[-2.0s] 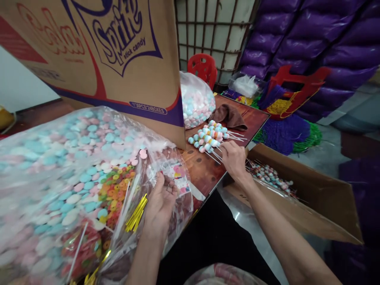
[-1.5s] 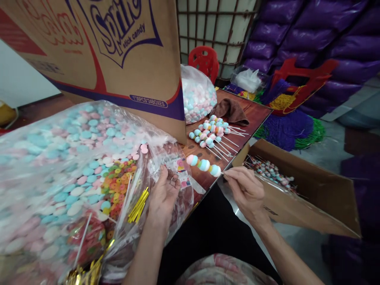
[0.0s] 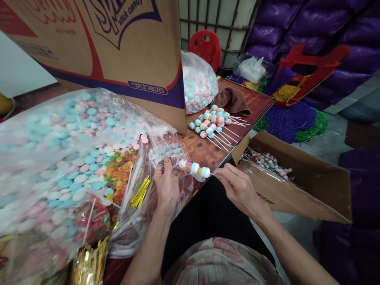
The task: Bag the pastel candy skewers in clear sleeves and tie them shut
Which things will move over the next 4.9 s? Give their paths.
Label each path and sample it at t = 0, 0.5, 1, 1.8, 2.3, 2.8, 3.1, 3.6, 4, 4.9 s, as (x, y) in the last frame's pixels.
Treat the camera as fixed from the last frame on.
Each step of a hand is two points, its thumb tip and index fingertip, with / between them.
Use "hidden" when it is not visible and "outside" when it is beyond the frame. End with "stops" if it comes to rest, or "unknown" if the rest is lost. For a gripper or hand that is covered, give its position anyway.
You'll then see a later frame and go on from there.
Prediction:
pastel candy skewer: (197, 169) (194, 173) (192, 175) (192, 173) (191, 176) (191, 173) (187, 176) (187, 177) (184, 177) (179, 179)
clear printed sleeve: (177, 165) (176, 166) (177, 163) (178, 162) (177, 164) (177, 163) (173, 165) (173, 167) (173, 166) (169, 172)
left hand: (170, 155)/(170, 162) (168, 157)/(171, 162) (177, 157)/(183, 161) (186, 158)/(190, 162) (194, 164)/(191, 166) (177, 153)/(187, 158) (179, 154)/(183, 159) (179, 158)/(182, 162) (187, 159)/(186, 164) (155, 154)/(166, 162)
right hand: (219, 174)/(213, 178) (215, 178)/(215, 188) (208, 182)/(206, 187) (202, 183)/(201, 191) (207, 184)/(201, 184) (203, 184)/(199, 187) (204, 185)/(198, 185) (203, 184)/(199, 184) (193, 187)/(190, 193) (193, 186)/(192, 195)

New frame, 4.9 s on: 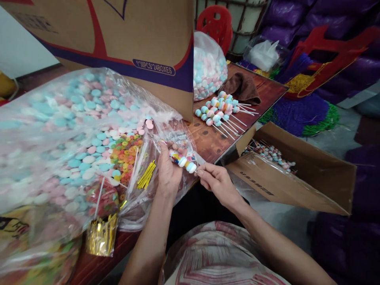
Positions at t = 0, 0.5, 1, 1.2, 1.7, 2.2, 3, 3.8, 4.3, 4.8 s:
pastel candy skewer: (184, 162) (186, 162) (184, 161) (183, 161) (183, 164) (183, 162) (182, 159) (187, 149) (187, 149) (184, 153)
clear printed sleeve: (174, 155) (177, 154) (177, 154) (176, 154) (176, 156) (174, 154) (175, 152) (182, 142) (181, 141) (177, 148)
left hand: (161, 137)/(171, 145) (173, 139)/(182, 148) (170, 140)/(181, 149) (169, 141)/(180, 149) (175, 140)/(181, 151) (185, 143)/(183, 151) (166, 141)/(174, 147) (189, 157)/(186, 157) (185, 158)/(187, 155) (186, 165)/(188, 167)
right hand: (198, 170)/(197, 178) (197, 170)/(195, 177) (200, 171)/(187, 159) (200, 173)/(186, 162) (198, 174)/(183, 162) (196, 174)/(192, 177) (195, 172)/(191, 175) (197, 163)/(194, 166) (196, 166)/(192, 167) (197, 165)/(190, 166)

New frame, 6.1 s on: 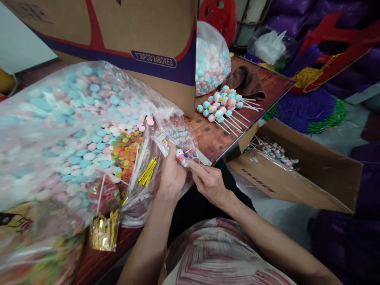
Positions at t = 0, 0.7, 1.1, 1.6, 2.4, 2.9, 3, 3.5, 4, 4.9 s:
pastel candy skewer: (179, 154) (182, 153) (185, 145) (187, 143) (186, 144) (182, 146) (181, 146) (182, 146) (173, 151) (170, 151)
clear printed sleeve: (172, 148) (176, 145) (182, 139) (184, 139) (183, 139) (179, 142) (177, 144) (180, 142) (169, 147) (167, 148)
left hand: (172, 141)/(185, 146) (192, 144)/(189, 153) (188, 146)/(194, 150) (186, 153)/(186, 148) (185, 154)/(187, 151) (182, 156)/(184, 157) (182, 158)/(184, 158) (179, 154)/(180, 156) (170, 140)/(176, 142) (172, 139)/(173, 144)
right hand: (194, 170)/(184, 160) (195, 169)/(189, 169) (194, 160)/(187, 157) (196, 155)/(192, 159) (195, 159)/(189, 158) (194, 157)/(187, 158) (193, 157)/(186, 158) (193, 161)/(185, 157) (189, 165)/(185, 153) (190, 165)/(188, 170)

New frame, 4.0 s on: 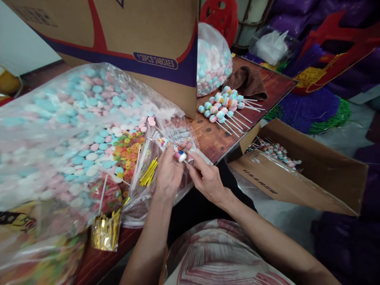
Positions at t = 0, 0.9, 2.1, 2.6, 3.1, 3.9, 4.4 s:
pastel candy skewer: (175, 152) (171, 152) (183, 145) (183, 146) (180, 148) (171, 148) (168, 149)
clear printed sleeve: (170, 148) (168, 148) (183, 143) (182, 144) (179, 147) (170, 146) (167, 147)
left hand: (171, 141)/(177, 143) (173, 140)/(174, 145) (183, 156)/(184, 153) (181, 157)/(184, 154) (183, 161)/(185, 162) (177, 151)/(172, 151) (183, 155)/(187, 153)
right hand: (190, 165)/(186, 154) (191, 166)/(189, 171) (195, 161)/(192, 163) (194, 161)/(190, 164) (193, 162)/(190, 166) (189, 168)/(187, 174) (187, 163)/(192, 174)

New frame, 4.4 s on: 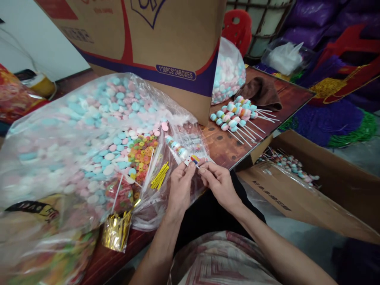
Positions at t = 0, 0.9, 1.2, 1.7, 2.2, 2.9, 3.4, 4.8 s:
pastel candy skewer: (182, 154) (166, 154) (139, 182) (131, 176) (135, 171) (142, 165) (158, 159) (190, 153)
clear printed sleeve: (181, 152) (165, 153) (137, 180) (131, 174) (134, 170) (141, 163) (157, 158) (190, 151)
gold twist tie: hidden hidden hidden hidden hidden (161, 166) (165, 167) (191, 169)
left hand: (196, 161)/(200, 159) (181, 163)/(186, 161) (145, 191)/(149, 190) (138, 187)/(138, 185) (139, 183)/(140, 187) (148, 178)/(143, 180) (159, 174)/(158, 176) (191, 167)/(187, 167)

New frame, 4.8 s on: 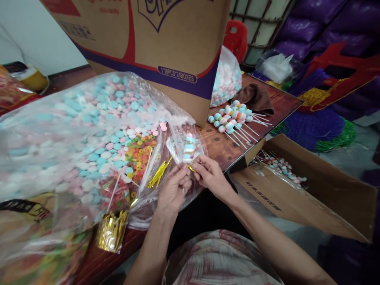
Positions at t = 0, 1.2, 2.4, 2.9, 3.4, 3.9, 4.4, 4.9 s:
pastel candy skewer: (189, 152) (230, 151) hidden hidden hidden hidden hidden hidden
clear printed sleeve: (189, 150) (230, 149) hidden hidden hidden hidden hidden hidden
gold twist tie: (191, 168) (228, 161) hidden hidden hidden hidden hidden hidden
clear printed sleeve: hidden hidden (194, 150) (194, 151) (196, 153) (203, 153) (212, 154) (204, 154)
right hand: (194, 163)/(195, 170) (237, 160)/(233, 165) (199, 160)/(203, 157) (206, 155)/(204, 160) (204, 156)/(202, 160) (213, 155)/(208, 155) (220, 154)/(221, 162) (219, 150)/(221, 166)

